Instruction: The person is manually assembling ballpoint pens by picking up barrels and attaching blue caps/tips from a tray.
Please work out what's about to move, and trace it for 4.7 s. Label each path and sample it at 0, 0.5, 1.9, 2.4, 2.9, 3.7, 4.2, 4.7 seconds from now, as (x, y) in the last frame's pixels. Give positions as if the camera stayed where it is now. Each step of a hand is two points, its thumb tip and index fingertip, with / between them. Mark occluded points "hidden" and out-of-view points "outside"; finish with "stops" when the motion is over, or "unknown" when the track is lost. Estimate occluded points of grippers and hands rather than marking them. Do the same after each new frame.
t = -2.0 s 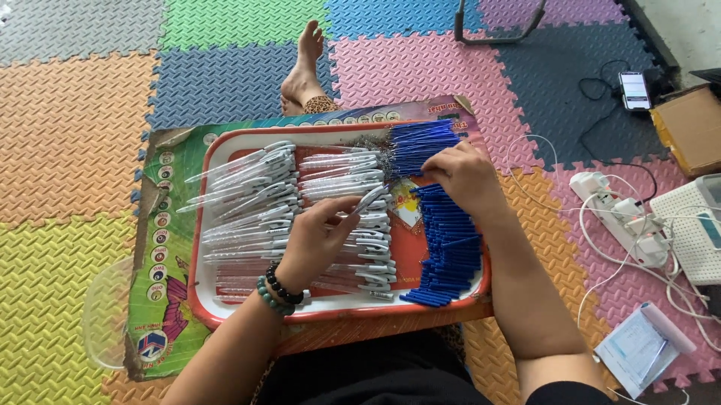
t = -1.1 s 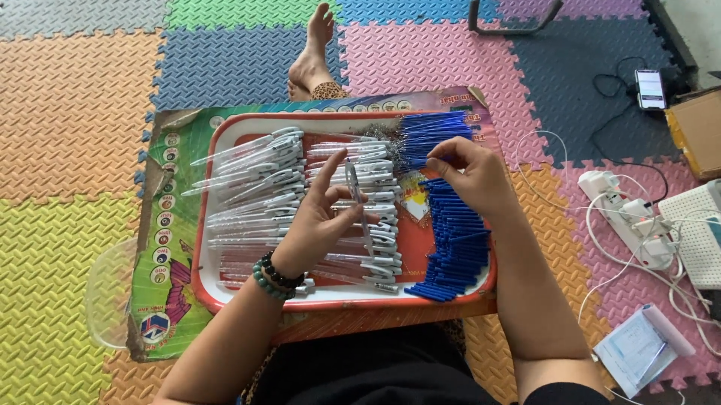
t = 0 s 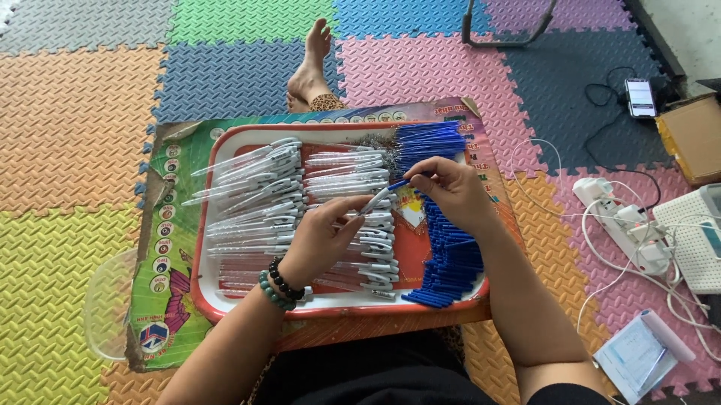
clear pen barrel with white clip: (368, 206) (369, 205) (367, 211) (353, 198) (70, 257) hidden hidden hidden
blue plastic pen plunger: (399, 185) (395, 193) (396, 203) hidden hidden hidden hidden hidden
left hand: (360, 218)/(371, 193) (357, 213)/(372, 198) (359, 219)/(367, 204) (333, 211)/(346, 198) (69, 278)/(63, 268) (352, 224)/(354, 222) (351, 224)/(352, 219) (362, 222)/(371, 205)
right hand: (414, 180)/(410, 178) (401, 195)/(397, 187) (396, 210)/(396, 203) (394, 208)/(394, 195) (415, 213)/(417, 208) (413, 205)/(408, 194) (413, 188)/(414, 174) (421, 178)/(424, 169)

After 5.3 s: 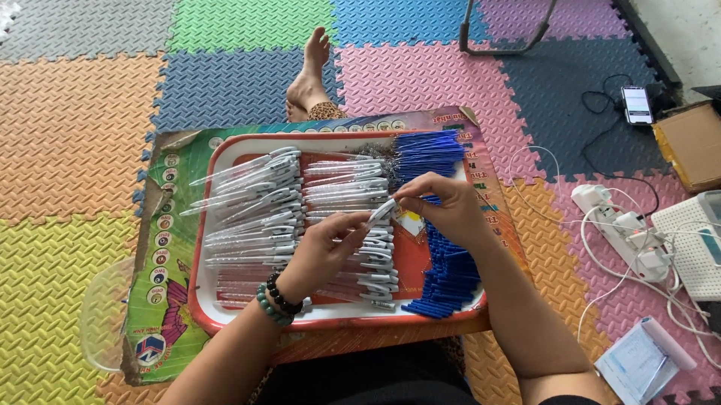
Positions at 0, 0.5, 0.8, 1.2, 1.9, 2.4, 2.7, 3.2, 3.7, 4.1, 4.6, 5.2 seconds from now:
blue plastic pen plunger: hidden hidden hidden hidden hidden hidden (426, 198) (404, 199) (400, 192) (400, 195) (396, 203) (395, 208)
thin blue ink refill: hidden hidden hidden (437, 173) (413, 185) (388, 200) hidden hidden hidden hidden hidden hidden
left hand: (359, 231)/(373, 211) (355, 228)/(365, 209) (353, 227)/(363, 210) (351, 225)/(358, 209) (354, 228)/(364, 210) (354, 228)/(363, 211) (350, 225)/(358, 209) (351, 228)/(358, 211) (352, 227)/(361, 210) (353, 230)/(366, 212) (354, 230)/(366, 214) (355, 234)/(367, 222)
right hand: (398, 203)/(398, 196) (437, 180)/(439, 175) (431, 181)/(437, 175) (454, 170)/(459, 167) (428, 170)/(426, 173) (424, 179)/(420, 175) (428, 196)/(434, 191) (401, 198)/(397, 198) (410, 189)/(405, 185) (408, 196)/(410, 186) (399, 205)/(396, 200) (398, 209)/(395, 206)

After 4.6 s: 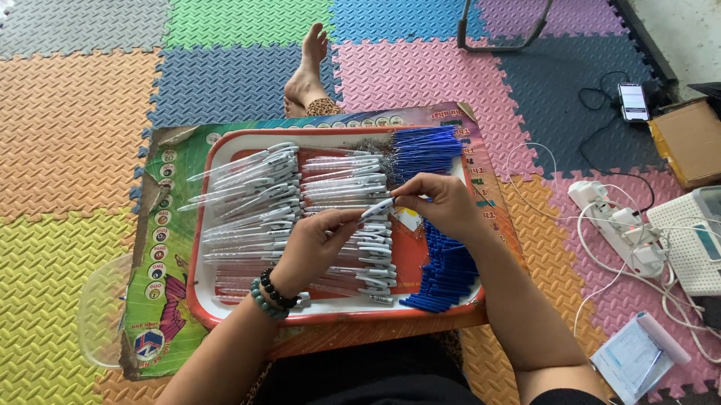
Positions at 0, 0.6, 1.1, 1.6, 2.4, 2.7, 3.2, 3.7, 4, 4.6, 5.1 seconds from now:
clear pen barrel with white clip: (367, 214) (368, 216) (370, 219) (351, 200) (112, 264) hidden hidden hidden hidden hidden hidden
left hand: (353, 226)/(365, 210) (354, 229)/(366, 218) (357, 231)/(368, 221) (334, 216)/(347, 200) (109, 271)/(98, 265) (117, 212)/(103, 187) (350, 261)/(357, 252) (350, 259)/(356, 253) (347, 258)/(348, 256) (356, 234)/(360, 230) (354, 216)/(358, 205)
right hand: (398, 201)/(395, 196) (397, 204)/(394, 202) (397, 210)/(397, 205) (401, 205)/(398, 182) (408, 215)/(406, 209) (413, 203)/(410, 196) (411, 201)/(407, 193) (412, 191)/(408, 185) (414, 189)/(410, 182) (414, 184)/(413, 178) (401, 187)/(400, 183)

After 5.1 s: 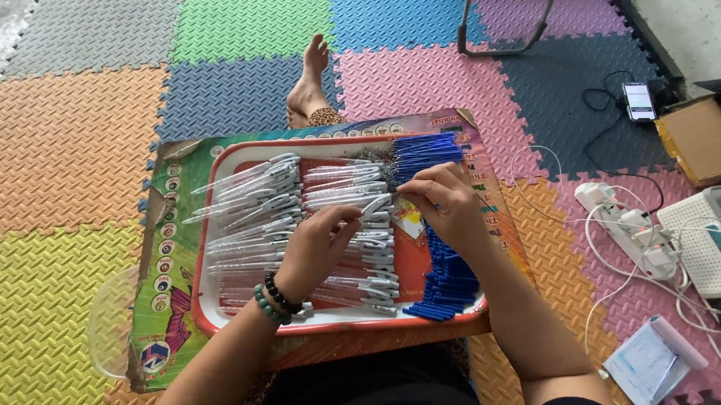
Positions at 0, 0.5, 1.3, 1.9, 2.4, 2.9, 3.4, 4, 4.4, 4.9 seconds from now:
clear pen barrel with white clip: (365, 213) (364, 214) (349, 204) (357, 210) (363, 217) (354, 203) (355, 207) (365, 216) stops
thin blue ink refill: hidden hidden (435, 164) (411, 181) (396, 197) (361, 197) hidden hidden hidden hidden
left hand: (357, 222)/(360, 212) (353, 223)/(359, 212) (345, 217)/(345, 204) (347, 225)/(351, 211) (351, 226)/(357, 214) (340, 221)/(349, 199) (344, 223)/(351, 203) (350, 228)/(361, 209) stops
right hand: (403, 193)/(402, 189) (410, 188)/(404, 181) (456, 162)/(454, 157) (427, 170)/(425, 172) (413, 187)/(410, 186) (445, 204)/(446, 198) (443, 194)/(437, 188) (403, 199)/(401, 196) (398, 207)/(401, 187) (406, 193)/(406, 189)

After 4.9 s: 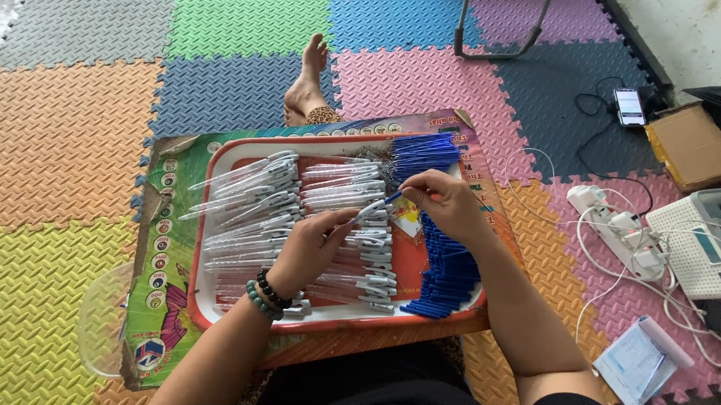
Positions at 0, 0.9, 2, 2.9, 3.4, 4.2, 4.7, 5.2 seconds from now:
clear pen barrel with white clip: (360, 216) (362, 219) (368, 223) (97, 198) (131, 282) hidden hidden hidden
left hand: (346, 226)/(359, 208) (347, 230)/(357, 218) (354, 233)/(363, 224) (100, 219)/(90, 205) (136, 296)/(127, 281) (80, 242)/(64, 229) (319, 209)/(334, 201) (340, 207)/(341, 202)
right hand: (404, 192)/(403, 187) (393, 208)/(389, 203) (397, 202)/(409, 233) (402, 215)/(399, 210) (405, 218)/(404, 213) (401, 215)/(405, 210) (402, 206)/(404, 200) (407, 191)/(410, 184)

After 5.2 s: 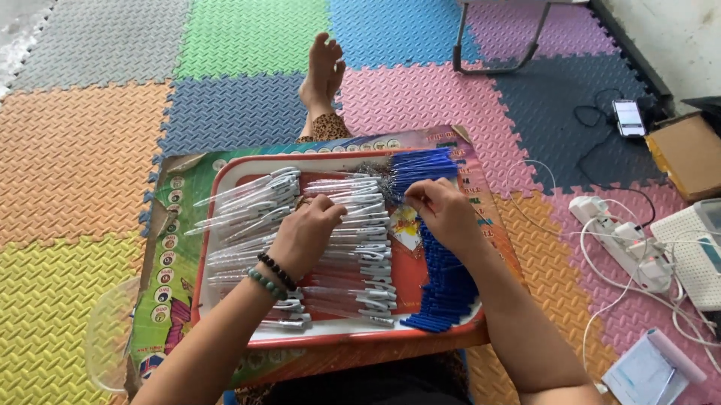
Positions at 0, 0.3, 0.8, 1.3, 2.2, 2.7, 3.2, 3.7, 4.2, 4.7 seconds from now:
clear pen barrel with white clip: hidden (359, 225) (356, 228) (343, 214) (344, 217) (345, 223) (348, 224) (354, 227) (347, 222) (354, 227)
blue plastic pen plunger: hidden hidden hidden hidden hidden hidden hidden hidden (426, 217) (392, 206)
thin blue ink refill: hidden hidden hidden hidden (429, 166) (402, 187) (402, 191) (369, 217) hidden hidden
left hand: (340, 218)/(342, 214) (347, 234)/(353, 226) (345, 239)/(349, 227) (336, 238)/(340, 218) (334, 235)/(339, 217) (335, 237)/(342, 219) (338, 240)/(344, 223) (338, 242)/(350, 225) (341, 242)/(344, 223) (341, 243)/(350, 225)
right hand: (407, 203)/(409, 195) (403, 200)/(404, 195) (388, 211)/(382, 210) (432, 196)/(436, 192) (453, 162)/(448, 160) (423, 179)/(418, 177) (425, 179)/(418, 178) (410, 197)/(402, 187) (430, 213)/(434, 208) (402, 203)/(399, 200)

